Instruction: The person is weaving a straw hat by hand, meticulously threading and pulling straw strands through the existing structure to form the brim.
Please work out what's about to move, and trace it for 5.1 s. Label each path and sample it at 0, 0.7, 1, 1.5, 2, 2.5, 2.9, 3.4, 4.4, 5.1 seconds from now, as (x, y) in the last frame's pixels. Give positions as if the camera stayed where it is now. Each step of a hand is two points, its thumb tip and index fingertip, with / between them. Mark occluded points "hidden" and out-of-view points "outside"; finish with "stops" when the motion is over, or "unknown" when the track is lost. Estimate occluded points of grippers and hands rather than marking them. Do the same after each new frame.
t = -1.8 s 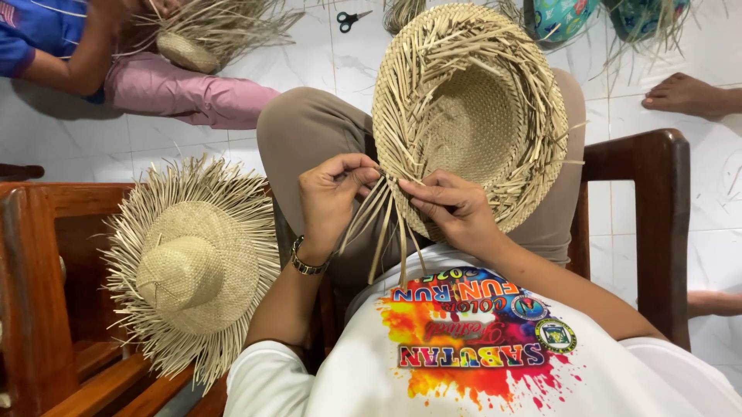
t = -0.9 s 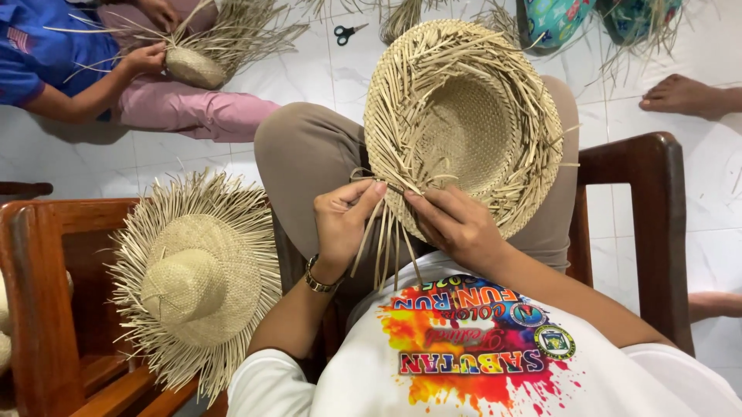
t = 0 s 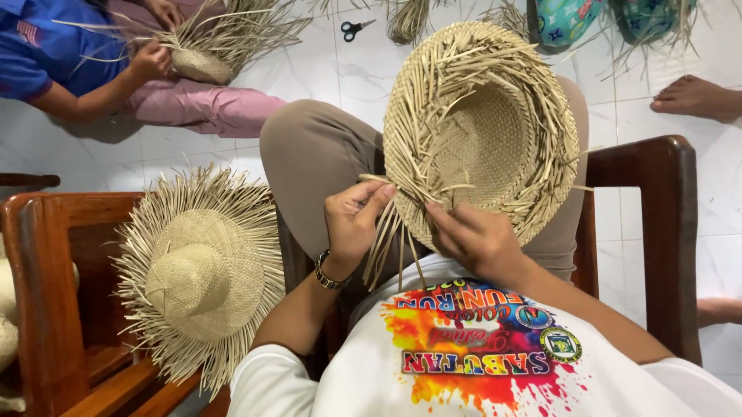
thin weaving needle tool: (425, 205) (441, 217) (450, 221) (465, 230) (468, 185) (443, 192) (418, 200) (417, 197) (416, 195) (456, 183)
left hand: (392, 177)/(396, 184) (392, 175)/(396, 180) (388, 176)/(393, 172) (387, 175)/(387, 167) (391, 185)/(394, 180) (388, 183)/(395, 178) (389, 184)/(397, 180) stops
right hand: (442, 225)/(432, 210) (453, 232)/(444, 216) (469, 237)/(457, 222) (483, 243)/(474, 227) (481, 216)/(470, 182) (458, 218)/(448, 201) (444, 227)/(423, 211) (445, 225)/(418, 208) (441, 223)/(416, 203) (437, 203)/(447, 194)

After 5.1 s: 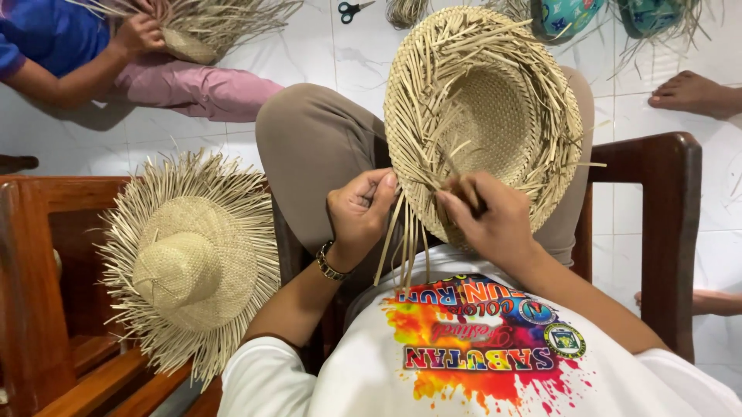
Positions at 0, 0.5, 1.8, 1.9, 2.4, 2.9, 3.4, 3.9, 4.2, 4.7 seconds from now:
thin weaving needle tool: (457, 176) (453, 182) (428, 201) stops
right hand: (437, 196)/(447, 187) (427, 202)/(429, 201) (460, 230)/(438, 211) (459, 230)/(438, 211) (451, 226)/(434, 209) (454, 227)/(433, 208) (446, 222)/(428, 207) (450, 225)/(432, 210) (453, 225)/(433, 210) (448, 219)/(430, 208)

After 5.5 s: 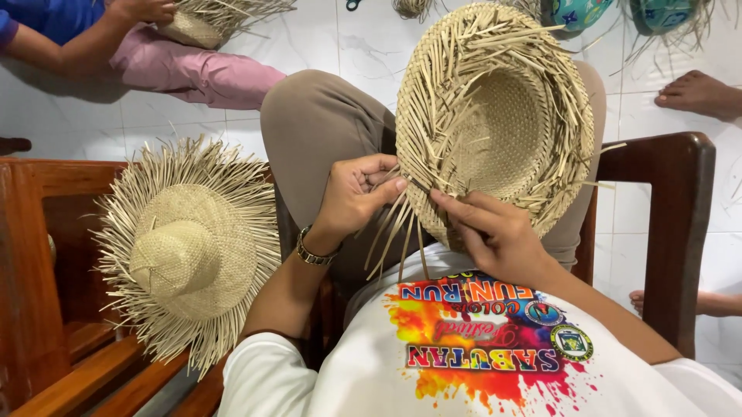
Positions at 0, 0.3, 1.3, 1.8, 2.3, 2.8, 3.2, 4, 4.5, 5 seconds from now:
thin weaving needle tool: (425, 190) (422, 187) (412, 180) (415, 176) (411, 175) (412, 176) (414, 176) (412, 178) (416, 184) (424, 191)
left hand: (397, 181)/(403, 170) (395, 180)/(401, 170) (385, 170)/(385, 167) (375, 175)/(385, 158) (374, 205)/(380, 211) (385, 164)/(388, 164) (385, 159)/(387, 162) (392, 159)/(383, 144) (396, 177)/(399, 183) (393, 172)/(401, 179)
right hand: (460, 219)/(436, 199) (452, 213)/(432, 198) (437, 201)/(421, 190) (435, 197)/(421, 180) (431, 197)/(417, 181) (433, 198)/(420, 182) (435, 200)/(422, 184) (429, 201)/(416, 183) (426, 197)/(422, 185) (439, 209)/(437, 198)

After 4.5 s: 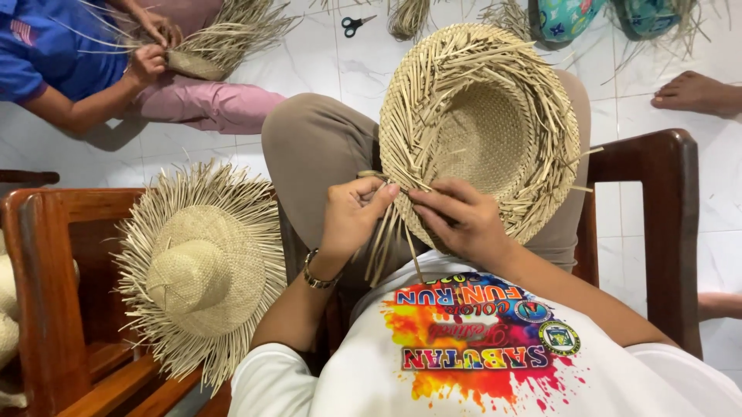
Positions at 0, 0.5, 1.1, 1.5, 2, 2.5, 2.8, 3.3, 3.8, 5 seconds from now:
thin weaving needle tool: (406, 192) (415, 198) (428, 203) (433, 207) (458, 228) (460, 230) (466, 203) (454, 192) (461, 192) (418, 191)
left hand: (389, 187)/(393, 193) (387, 183)/(394, 189) (396, 185)/(400, 190) (399, 186)/(402, 186) (388, 182)/(393, 178) (384, 179)/(389, 176) (387, 179)/(392, 175) (388, 188)/(394, 179) stops
right hand: (417, 204)/(411, 193) (430, 215)/(427, 205) (443, 225)/(434, 212) (446, 227)/(435, 211) (477, 240)/(462, 230) (476, 244)/(461, 233) (478, 227)/(476, 197) (467, 218)/(455, 188) (485, 219)/(476, 184) (444, 215)/(422, 198)

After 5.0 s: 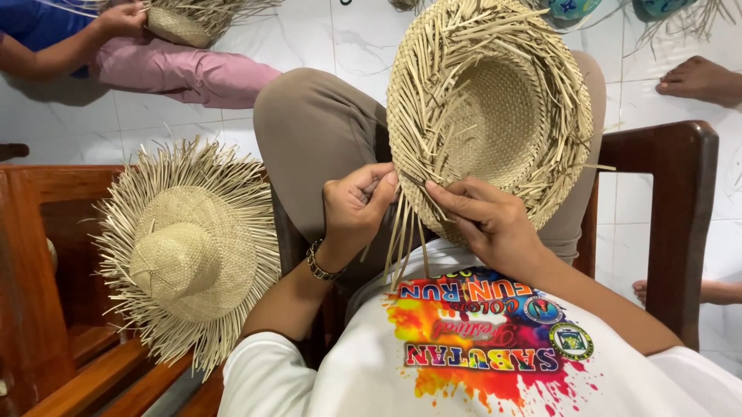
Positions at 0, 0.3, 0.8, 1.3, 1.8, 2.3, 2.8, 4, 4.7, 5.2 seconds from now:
thin weaving needle tool: (422, 182) (423, 182) (419, 181) (416, 178) (413, 181) (440, 176) (456, 183) (428, 190) stops
left hand: (390, 176)/(398, 170) (392, 177)/(397, 171) (390, 176)/(398, 170) (387, 173)/(398, 168) (386, 173)/(394, 167) (387, 170)/(395, 162) (407, 180)/(405, 182) (399, 187)/(404, 183) stops
right hand: (448, 208)/(426, 190) (460, 213)/(433, 193) (439, 206)/(426, 189) (442, 204)/(425, 187) (425, 203)/(419, 183) (452, 196)/(439, 173) (445, 194)/(448, 199) (468, 215)/(437, 199) (448, 205)/(434, 197) (440, 206)/(431, 197)

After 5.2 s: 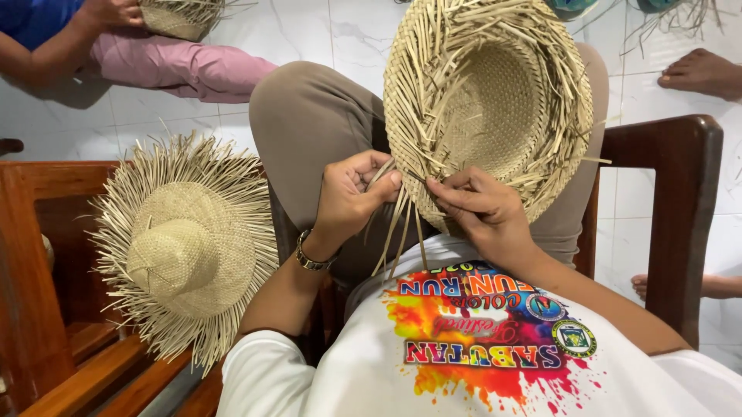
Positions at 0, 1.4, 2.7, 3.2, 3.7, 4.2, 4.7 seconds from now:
woven straw hat with tucked brim: (488, 108) (485, 108) (473, 95) (478, 97) (474, 99) (484, 103) (486, 106)
thin weaving needle tool: (423, 180) (416, 175) (399, 165) (396, 162) (387, 167) (401, 177) (402, 174)
left hand: (396, 175)/(400, 170) (391, 167)/(400, 168) (369, 158)/(377, 153) (358, 160)/(368, 161) (350, 165)/(374, 170) (363, 151)/(369, 155) (370, 151)/(375, 154)
right hand: (438, 199)/(428, 189) (440, 192)/(424, 185) (428, 174)/(411, 172) (418, 182)/(410, 160) (399, 179)/(401, 166) (416, 192)/(420, 184) (420, 191)/(424, 182)

